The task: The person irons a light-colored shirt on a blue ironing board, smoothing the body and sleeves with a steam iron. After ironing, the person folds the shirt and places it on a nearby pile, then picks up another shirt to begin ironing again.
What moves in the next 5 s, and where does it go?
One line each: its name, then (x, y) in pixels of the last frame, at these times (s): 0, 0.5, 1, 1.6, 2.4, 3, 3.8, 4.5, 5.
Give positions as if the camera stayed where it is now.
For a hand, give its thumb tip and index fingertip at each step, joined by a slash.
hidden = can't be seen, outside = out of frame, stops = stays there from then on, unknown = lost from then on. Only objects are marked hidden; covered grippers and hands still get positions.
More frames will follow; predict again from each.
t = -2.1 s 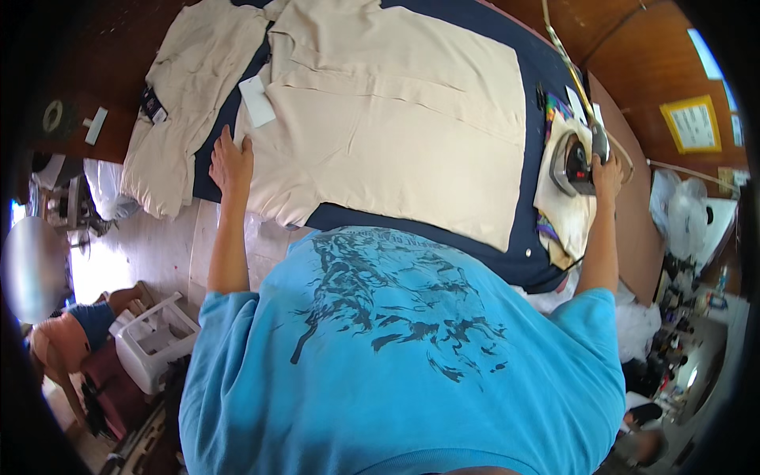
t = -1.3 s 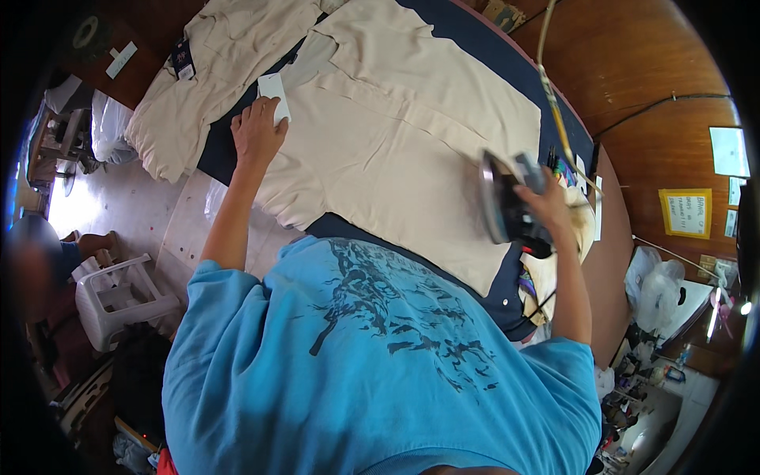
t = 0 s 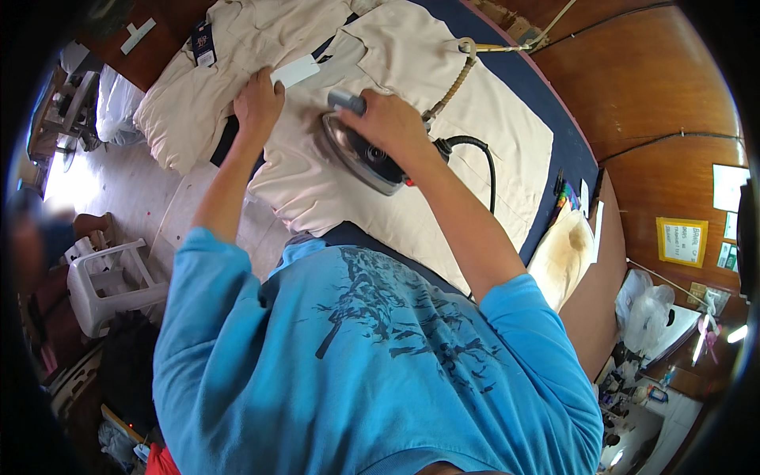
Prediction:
black and steel steam iron: (369, 150) (338, 134) (314, 144) (400, 248) (437, 248) (386, 200) (384, 218) (481, 215) (486, 240)
cream short-sleeved shirt: (439, 137) (400, 183) (390, 202) (408, 151) (427, 160) stops
white garment hang tag: (294, 72) (282, 86) stops
left hand: (277, 83)/(268, 69) (270, 125)/(257, 130) (261, 153)/(256, 158) (324, 220)/(323, 205) (350, 214)/(343, 177) (290, 150)/(286, 123) (290, 151)/(285, 125) (440, 298)/(458, 287) (440, 311)/(453, 304)
right hand: (343, 115)/(368, 108) (303, 105)/(331, 91) (270, 123)/(293, 104) (391, 242)/(409, 226) (436, 242)/(450, 227) (363, 170)/(380, 154) (360, 196)/(378, 174) (487, 201)/(489, 172) (490, 228)/(490, 200)

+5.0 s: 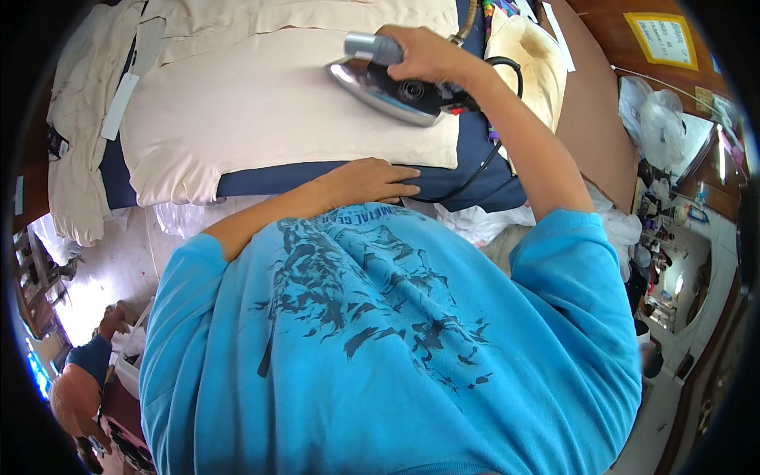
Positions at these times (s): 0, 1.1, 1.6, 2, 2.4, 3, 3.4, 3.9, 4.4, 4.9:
black and steel steam iron: (397, 87) (440, 89) (467, 92) (471, 142) (452, 76) (415, 25) (387, 9) (313, 16) (297, 12) outside
left hand: (395, 195)/(410, 179) (223, 129)/(204, 107) (222, 129)/(203, 105) (223, 131)/(203, 108) (216, 117)/(196, 95) (203, 37)/(198, 18) unknown
right hand: (391, 70)/(376, 41) (440, 57)/(452, 43) (473, 62)/(485, 58) (480, 116)/(489, 105) (455, 45)/(472, 35) outside outside (281, 0)/outside outside outside

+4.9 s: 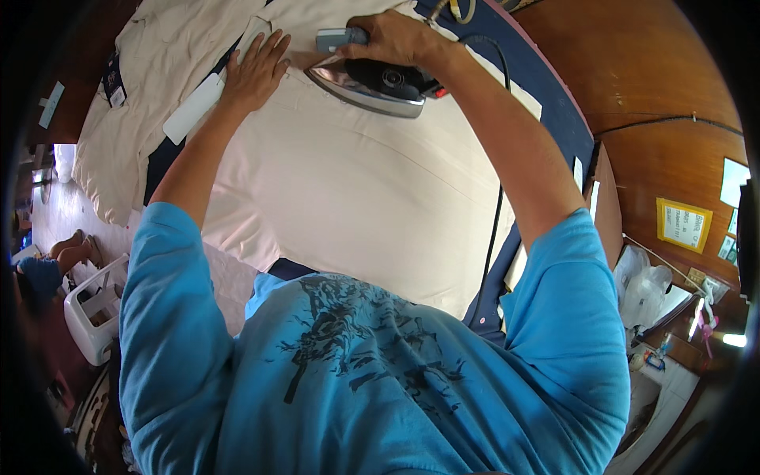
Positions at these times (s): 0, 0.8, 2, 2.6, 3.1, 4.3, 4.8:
black and steel steam iron: (375, 78) (423, 134) (464, 161) (509, 192) (498, 197) (508, 232) (513, 235)
right hand: (338, 53)/(352, 33) (408, 109)/(421, 96) (456, 130)/(467, 125) (512, 171)/(519, 166) (501, 189)/(506, 174) (538, 199)/(541, 207) (540, 202)/(542, 211)

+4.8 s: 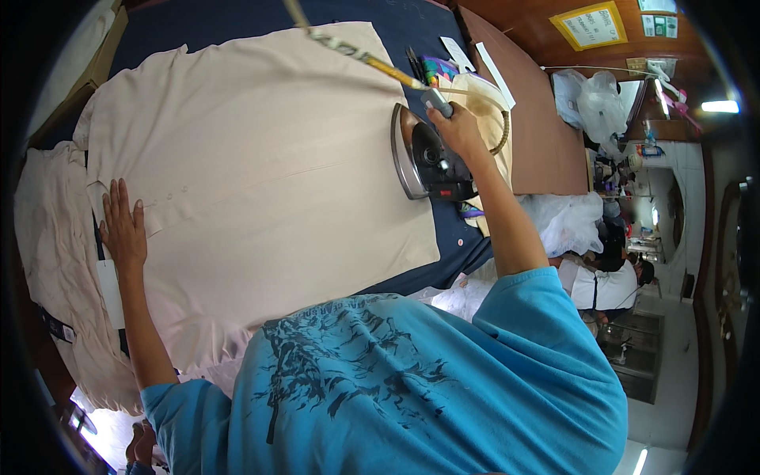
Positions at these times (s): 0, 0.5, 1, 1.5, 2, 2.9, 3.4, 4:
black and steel steam iron: (430, 154) (416, 155) (429, 157) (430, 161) (440, 179) (430, 185) (375, 158) (328, 154)
right hand: (431, 108)/(442, 112) (421, 115)/(434, 113) (431, 115)/(440, 112) (432, 117)/(443, 118) (453, 138)/(463, 143) (439, 147)/(450, 148) (361, 130)/(380, 119) (312, 151)/(315, 127)

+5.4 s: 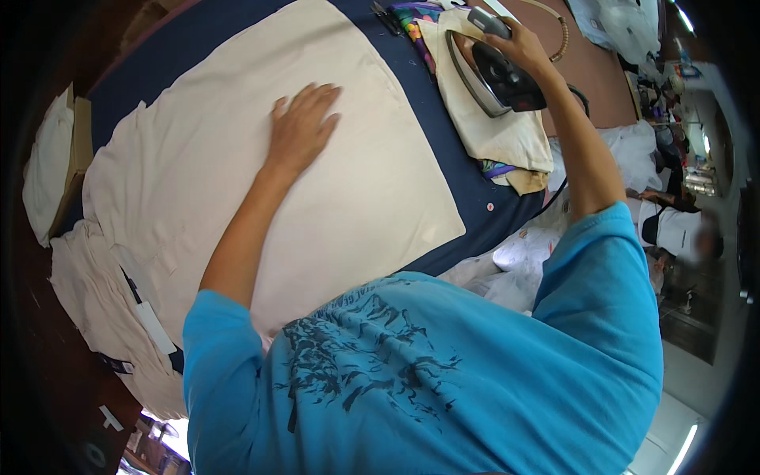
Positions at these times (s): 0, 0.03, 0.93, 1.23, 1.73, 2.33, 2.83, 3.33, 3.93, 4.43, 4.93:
cream short-sleeved shirt: (267, 190) (267, 190) (273, 175) (272, 176) (273, 171) (278, 169) (249, 185) (253, 196) (251, 181) (252, 174) (263, 174)
left hand: (332, 118)/(336, 90) (341, 113)/(345, 87) (378, 94)/(373, 75) (385, 104)/(374, 76) (384, 105)/(374, 75) (379, 103)/(384, 77) (396, 110)/(391, 78) (318, 185)/(302, 156) (152, 112)/(154, 98) (144, 118)/(141, 117) (149, 114)/(145, 108)
right hand: (486, 37)/(494, 21) (484, 32)/(492, 17) (394, 103)/(402, 104) (398, 101)/(404, 104) (401, 104)/(403, 103) (401, 110)/(396, 106) (406, 83)/(402, 76) (381, 63)/(391, 59) (312, 0)/outside outside (499, 51)/(517, 41)

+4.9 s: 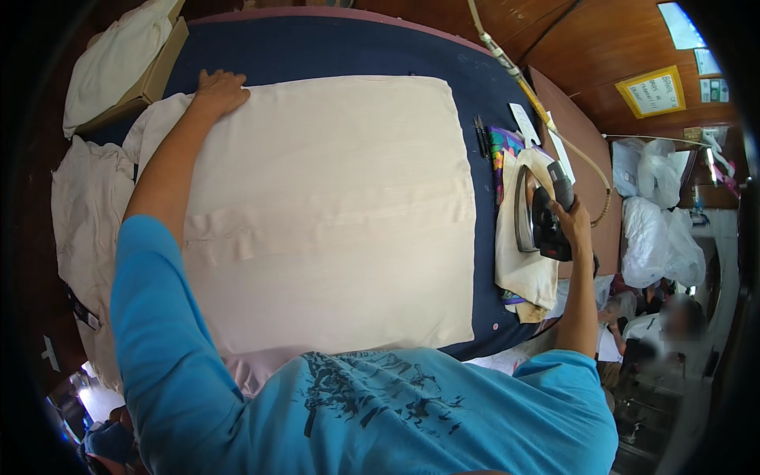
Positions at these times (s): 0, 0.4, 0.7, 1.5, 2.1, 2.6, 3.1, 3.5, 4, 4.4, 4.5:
black and steel steam iron: (544, 214) (509, 162) (417, 111) (399, 88) (351, 115) (183, 210) (185, 207) (206, 207) (222, 204) (232, 200) (232, 198)
cream short-sleeved shirt: (327, 222) (328, 221) (326, 218) (263, 252) stops
white garment hang tag: hidden hidden hidden hidden (146, 287) (146, 310) stops
left hand: (240, 92)/(237, 82) (240, 92)/(238, 82) (238, 90)/(237, 80) (243, 90)/(246, 72) (157, 299)/(143, 289) (288, 255)/(278, 233) (320, 237)/(318, 225) (326, 238)/(324, 230) stops
right hand: (555, 201)/(569, 195) (519, 158)/(527, 127) (429, 92)/(424, 66) (404, 71)/(393, 45) (335, 81)/(355, 52) (148, 220)/(152, 180) (147, 225)/(154, 183) (174, 218)/(177, 177) (206, 208)/(205, 172) (224, 201)/(220, 167) (223, 193)/(221, 161)

